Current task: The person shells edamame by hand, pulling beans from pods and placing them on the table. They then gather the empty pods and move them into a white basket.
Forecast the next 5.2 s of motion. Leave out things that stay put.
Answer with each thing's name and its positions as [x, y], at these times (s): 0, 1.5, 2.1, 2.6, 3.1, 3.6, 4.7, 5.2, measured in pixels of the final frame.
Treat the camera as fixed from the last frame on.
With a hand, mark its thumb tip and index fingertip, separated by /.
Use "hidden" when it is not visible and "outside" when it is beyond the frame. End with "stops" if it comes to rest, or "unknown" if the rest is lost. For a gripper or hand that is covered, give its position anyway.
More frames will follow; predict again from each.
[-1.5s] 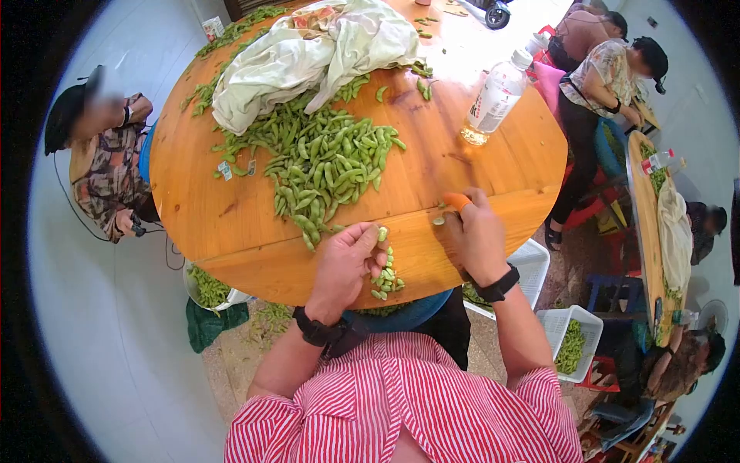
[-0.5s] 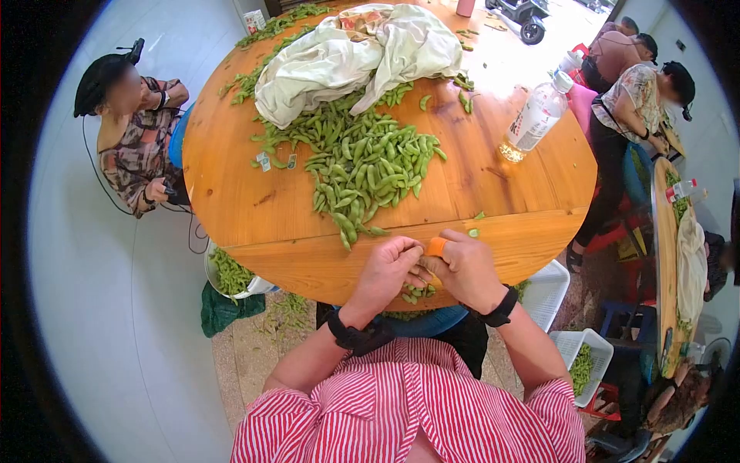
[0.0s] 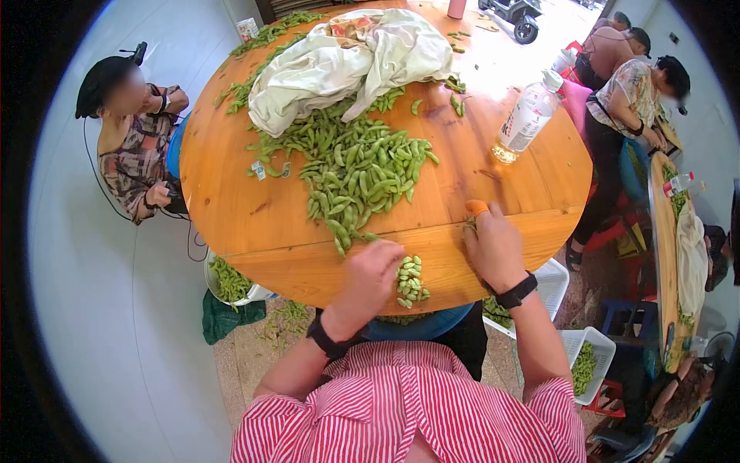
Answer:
small black-handled knife: hidden [430, 269] [441, 262] [442, 261] [440, 257] [433, 254] hidden hidden
green edamame pod: [368, 236] [421, 271] [423, 263] [419, 261] [420, 260] [417, 260] [474, 226] [474, 226]
left hand: [400, 261]/[402, 252] [417, 272]/[410, 269] [420, 268]/[413, 261] [410, 251]/[416, 261] [408, 249]/[412, 262] [412, 252]/[415, 259] [348, 256]/[345, 237] [353, 254]/[351, 239]
right hand: [471, 229]/[473, 216] [433, 271]/[433, 265] [432, 263]/[429, 262] [430, 263]/[424, 260] [424, 262]/[426, 252] [424, 257]/[430, 251] [436, 274]/[444, 266] [454, 261]/[464, 256]

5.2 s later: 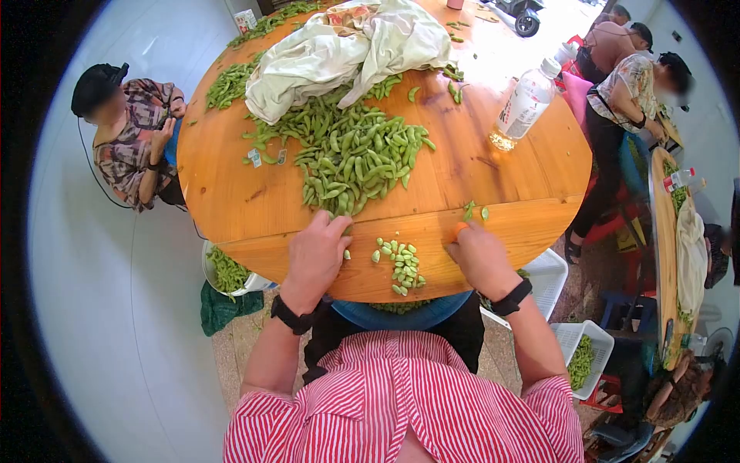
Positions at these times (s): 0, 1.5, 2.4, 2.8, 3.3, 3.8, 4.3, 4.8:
small black-handled knife: hidden [445, 242] [430, 243] [431, 241] [431, 245] [429, 245] [432, 245] [442, 241]
green edamame pod: hidden [399, 225] [412, 242] [412, 242] [413, 244] [413, 243] stops
left hand: [348, 240]/[346, 224] [392, 232]/[392, 226] [409, 253]/[403, 246] [408, 251]/[405, 246] [404, 242]/[406, 250] [409, 240]/[410, 242] [409, 242]/[412, 237] [408, 240]/[407, 228]
right hand: [450, 248]/[460, 243] [435, 244]/[434, 237] [424, 242]/[425, 241] [419, 246]/[415, 247] [423, 249]/[419, 250] [422, 246]/[428, 245] [422, 247]/[423, 249] [432, 241]/[436, 241]

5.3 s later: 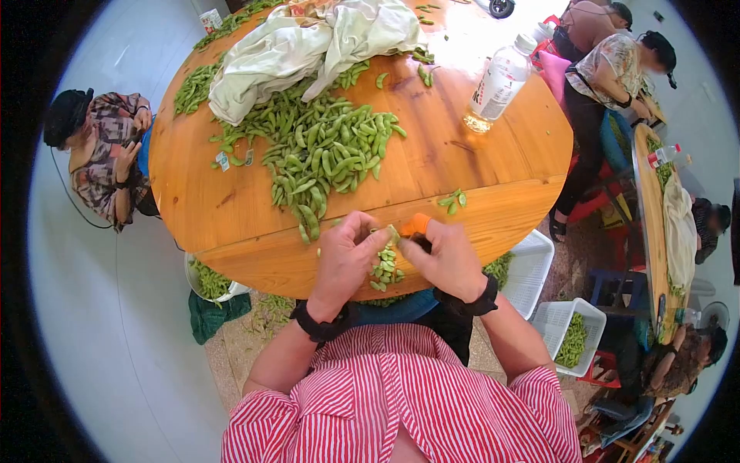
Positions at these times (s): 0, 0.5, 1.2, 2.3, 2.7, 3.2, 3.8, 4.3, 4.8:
small black-handled knife: [420, 242] [416, 244] [421, 239] [400, 247] [391, 251] [389, 252] [407, 248] [407, 252] [411, 246]
green edamame pod: [338, 221] [338, 221] [338, 221] [339, 226] [369, 245] [377, 247] [384, 255] [380, 253] [387, 244]
left hand: [386, 230]/[379, 231] [390, 242]/[393, 235] [388, 248]/[388, 235] [337, 238]/[332, 223] [359, 251]/[359, 247] [374, 255]/[372, 250] [382, 258]/[379, 253] [372, 239]/[378, 247] [387, 240]/[392, 231]
right hand: [405, 243]/[413, 238] [402, 249]/[416, 242] [406, 243]/[415, 243] [407, 242]/[403, 231] [384, 251]/[383, 237] [391, 257]/[401, 259] [391, 260]/[388, 254] [395, 257]/[396, 251] [401, 247]/[410, 245]

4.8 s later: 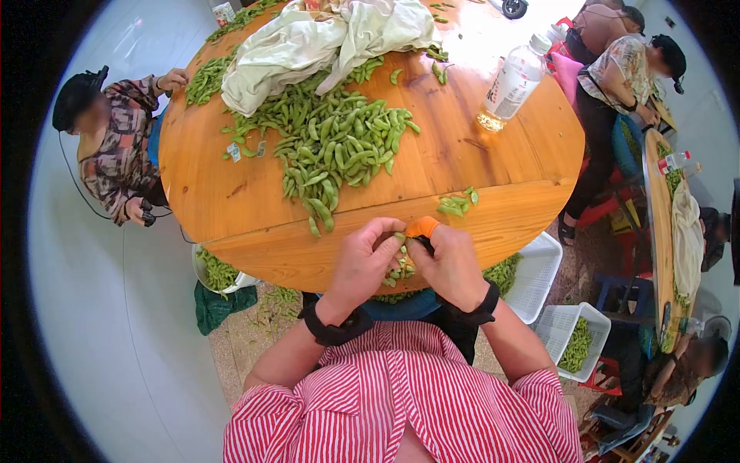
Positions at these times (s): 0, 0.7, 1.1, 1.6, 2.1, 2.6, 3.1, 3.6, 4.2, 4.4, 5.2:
small black-handled knife: [422, 242] [478, 213] [487, 211] [461, 224] [428, 240] [430, 238] [434, 237] [430, 235] stops
green edamame pod: [399, 238] [458, 205] hidden hidden hidden hidden hidden hidden hidden hidden hidden
green edamame pod: [313, 226] [313, 226] [313, 226] [313, 220] [390, 224] [406, 229] stops
left hand: [399, 235]/[403, 226] [345, 249]/[345, 235] [376, 257]/[374, 241] [324, 221]/[310, 220] [387, 237]/[385, 229] [402, 241]/[401, 236] [402, 242]/[400, 241] [404, 241]/[400, 234] [398, 243]/[400, 242] [401, 241]/[403, 244] [400, 242]/[399, 236]
right hand: [412, 243]/[422, 241] [473, 211]/[478, 209] [478, 210]/[490, 210] [458, 228]/[458, 219] [417, 241]/[411, 229] [419, 241]/[416, 230] [424, 241]/[420, 234] [422, 235]/[422, 229] [418, 241]/[417, 238] [412, 241]/[411, 240] [421, 238]/[426, 235]

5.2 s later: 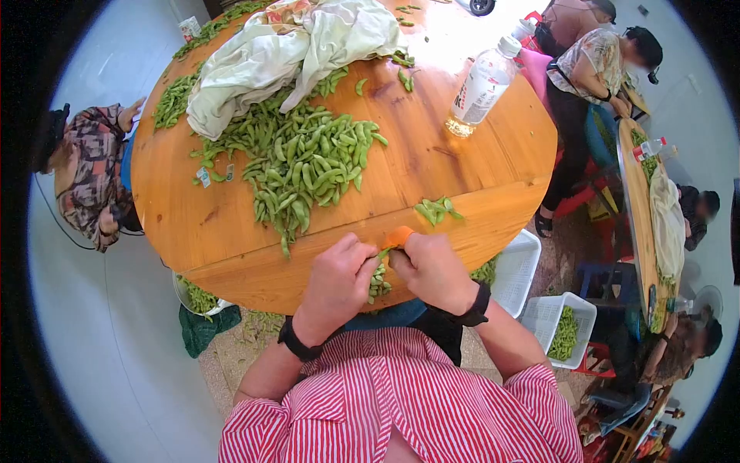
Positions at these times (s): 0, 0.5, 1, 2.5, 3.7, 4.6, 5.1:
green edamame pod: [383, 253] [382, 259] [381, 253] [374, 251] [379, 244] [374, 242] [381, 238]
left hand: [374, 262]/[373, 255] [370, 258]/[379, 262] [378, 266]/[374, 255] [368, 257]/[372, 248] [373, 246]/[384, 252] [370, 249]/[378, 242] [379, 245]/[383, 239]
right hand: [395, 255]/[400, 250] [394, 266]/[387, 256] [393, 254]/[399, 255] [386, 251]/[394, 252] [391, 243]/[389, 238] [385, 252]/[392, 243] [393, 243]/[398, 235]

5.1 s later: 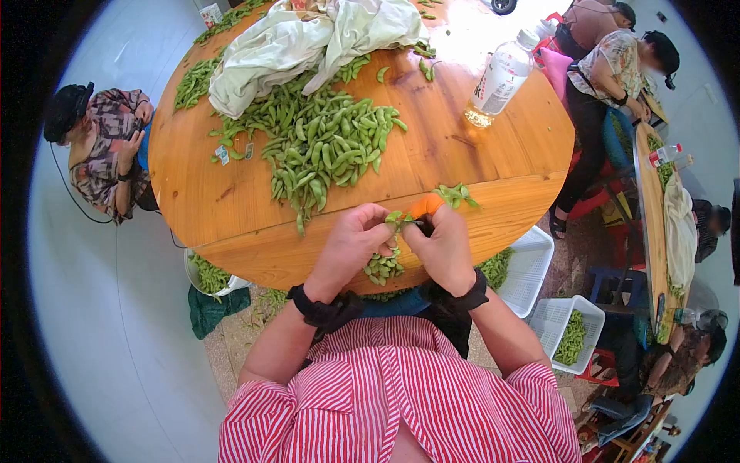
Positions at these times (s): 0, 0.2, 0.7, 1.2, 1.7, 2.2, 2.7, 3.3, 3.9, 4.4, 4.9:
small black-handled knife: [423, 226] [426, 225] [430, 245] [433, 244] [431, 229] [429, 234] [430, 234] [472, 209] [440, 216] [439, 225] [409, 240]
green edamame pod: [397, 219] [396, 221] [400, 223] [403, 226] [409, 222] [401, 228] [407, 228] [446, 212] hidden hidden hidden
green edamame pod: hidden hidden hidden hidden hidden hidden hidden hidden [299, 218] [289, 206] [378, 223]
left hand: [394, 225]/[398, 221] [396, 226]/[402, 223] [392, 233]/[401, 225] [397, 236]/[406, 230] [402, 234]/[407, 228] [393, 239]/[403, 231] [399, 237]/[403, 224] [372, 240]/[390, 222] [302, 228]/[290, 219] [286, 216]/[283, 212] [373, 233]/[373, 225]
right hand: [408, 224]/[413, 218] [406, 225]/[410, 218] [409, 223]/[412, 218] [413, 230]/[415, 223] [416, 227]/[420, 222] [414, 232]/[419, 225] [414, 231]/[422, 225] [466, 208]/[467, 193] [435, 217]/[430, 200] [434, 228]/[428, 210] [400, 241]/[398, 227]

